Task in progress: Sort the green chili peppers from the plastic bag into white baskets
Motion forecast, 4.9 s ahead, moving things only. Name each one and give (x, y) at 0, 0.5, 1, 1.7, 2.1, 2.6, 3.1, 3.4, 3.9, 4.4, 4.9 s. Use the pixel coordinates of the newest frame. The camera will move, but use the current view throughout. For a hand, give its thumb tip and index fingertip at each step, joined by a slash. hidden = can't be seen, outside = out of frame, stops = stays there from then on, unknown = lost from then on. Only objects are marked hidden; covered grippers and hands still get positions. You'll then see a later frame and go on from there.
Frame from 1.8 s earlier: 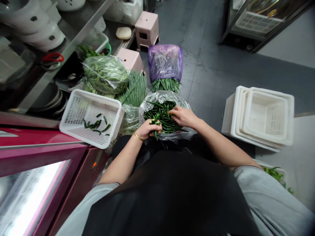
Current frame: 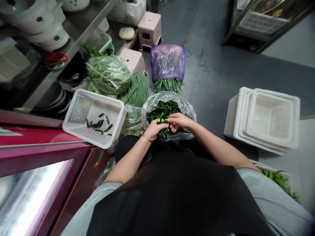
bunch of green chili peppers: (163, 125) (133, 116) (102, 127) stops
bunch of green chili peppers: hidden hidden hidden (157, 113) (156, 109) (131, 114) (159, 116) (162, 111) (171, 123) (157, 113) (160, 122)
left hand: (170, 124)/(167, 124) (145, 120)/(145, 117) (153, 113)/(154, 106) (167, 110)/(161, 112) (161, 100)/(157, 107) (134, 104)/(134, 110) (162, 121)/(160, 117) (171, 116)/(167, 114) (172, 125)/(172, 123) (166, 115)/(162, 118) (163, 124)/(163, 121)
right hand: (165, 120)/(169, 124) (163, 110)/(163, 107) (171, 108)/(171, 107) (169, 116)/(170, 116) (166, 117)/(169, 122) (160, 120)/(165, 116) (162, 111)/(166, 112) (164, 107)/(167, 112) (177, 125)/(178, 126) (169, 130)/(169, 125) (179, 117)/(178, 115)

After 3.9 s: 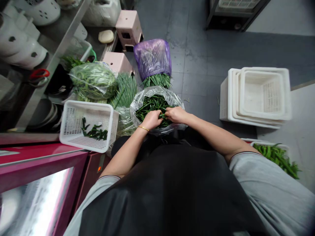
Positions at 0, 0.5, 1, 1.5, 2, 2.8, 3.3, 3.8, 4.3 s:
bunch of green chili peppers: (160, 116) (143, 109) (150, 117) (152, 112) (149, 109) (142, 114) (147, 105) stops
left hand: (161, 118)/(161, 116) (151, 108)/(148, 112) (154, 118)/(153, 116) (158, 116)/(157, 115) (156, 113)/(148, 116) (149, 111)/(147, 116) (158, 107)/(153, 107) (155, 103)/(152, 108) (157, 111)/(154, 110)
right hand: (167, 117)/(169, 117) (160, 123)/(160, 118) (166, 109)/(166, 107) (154, 110)/(162, 115) (153, 105)/(157, 108) (161, 117)/(162, 118) (153, 102)/(153, 103) (153, 113)/(155, 113) (153, 105)/(154, 108)

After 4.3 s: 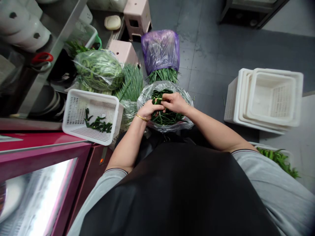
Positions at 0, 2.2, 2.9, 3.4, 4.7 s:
bunch of green chili peppers: (157, 103) (147, 99) (156, 103) (153, 105) (150, 104)
left hand: (167, 108)/(164, 107) (153, 89)/(154, 90) (165, 107)/(158, 104) (163, 108)/(158, 106) (161, 106)/(158, 105)
right hand: (163, 102)/(163, 104) (160, 85)/(155, 94) (165, 100)/(166, 100) (169, 108)/(171, 107) (169, 105)/(173, 105)

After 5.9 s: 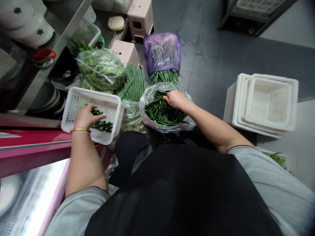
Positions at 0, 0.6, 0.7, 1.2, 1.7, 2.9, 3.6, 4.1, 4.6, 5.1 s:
bunch of green chili peppers: (96, 112) (96, 121) stops
bunch of green chili peppers: hidden (165, 109) (164, 117) (164, 108) (153, 113) (162, 124) (156, 112) (158, 106) (160, 110) (159, 106)
left hand: (104, 116)/(95, 110) (173, 110)/(172, 108) (170, 117)/(169, 117) (171, 112)/(167, 109) (157, 107)/(157, 110) (168, 119)/(166, 123) (167, 112)/(163, 110) (167, 102)/(163, 106) (165, 112)/(165, 108) (166, 109)/(165, 106)
right hand: (163, 98)/(168, 99) (166, 103)/(168, 108) (168, 106)/(169, 108) (166, 104)/(167, 105) (172, 103)/(173, 103) (160, 112)/(164, 114) (168, 104)/(168, 103) (164, 114)/(170, 118) (172, 115)/(172, 115) (167, 108)/(168, 107)

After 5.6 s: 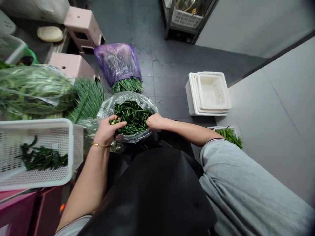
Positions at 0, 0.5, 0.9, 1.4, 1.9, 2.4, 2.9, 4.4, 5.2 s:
bunch of green chili peppers: (115, 122) (106, 133) (91, 137) (112, 122) (107, 130) (105, 130) (110, 129) (94, 127) (118, 139)
left hand: (126, 124)/(118, 124) (127, 124)/(126, 126) (113, 121)/(114, 127) (133, 120)/(129, 116) (120, 123)/(121, 122) (121, 122)/(118, 120) (122, 116)/(118, 121) (112, 124)/(112, 115) (131, 134)/(127, 132)
right hand: (149, 125)/(151, 125) (127, 126)/(132, 130) (133, 114)/(134, 125) (130, 111)/(133, 113) (134, 119)/(136, 117) (133, 121)/(135, 118) (125, 130)/(132, 131) (126, 125)/(132, 123) (131, 133)/(132, 133)

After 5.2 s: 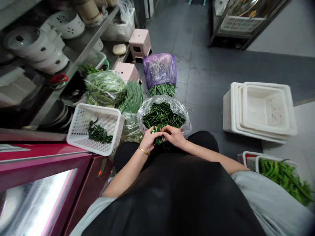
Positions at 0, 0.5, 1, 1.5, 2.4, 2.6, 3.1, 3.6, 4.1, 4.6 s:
bunch of green chili peppers: (157, 134) (156, 137) (152, 131) (152, 130) (98, 121) (96, 131) stops
bunch of green chili peppers: hidden hidden hidden hidden hidden hidden hidden (162, 124) (162, 123) (154, 123)
left hand: (164, 133)/(160, 131) (166, 139)/(163, 136) (162, 133)/(158, 129) (161, 130)/(157, 126) (109, 122)/(99, 118) (118, 118)/(113, 113) (159, 127)/(160, 126) (163, 125)/(158, 130) (163, 127)/(164, 128) (156, 126)/(159, 123)
right hand: (163, 133)/(163, 133) (161, 131)/(164, 134) (159, 123)/(164, 131) (165, 115)/(170, 115) (168, 101)/(167, 105) (163, 106)/(163, 108) (171, 121)/(172, 122) (165, 117)/(165, 117) (164, 123)/(165, 124) (164, 125)/(167, 126)

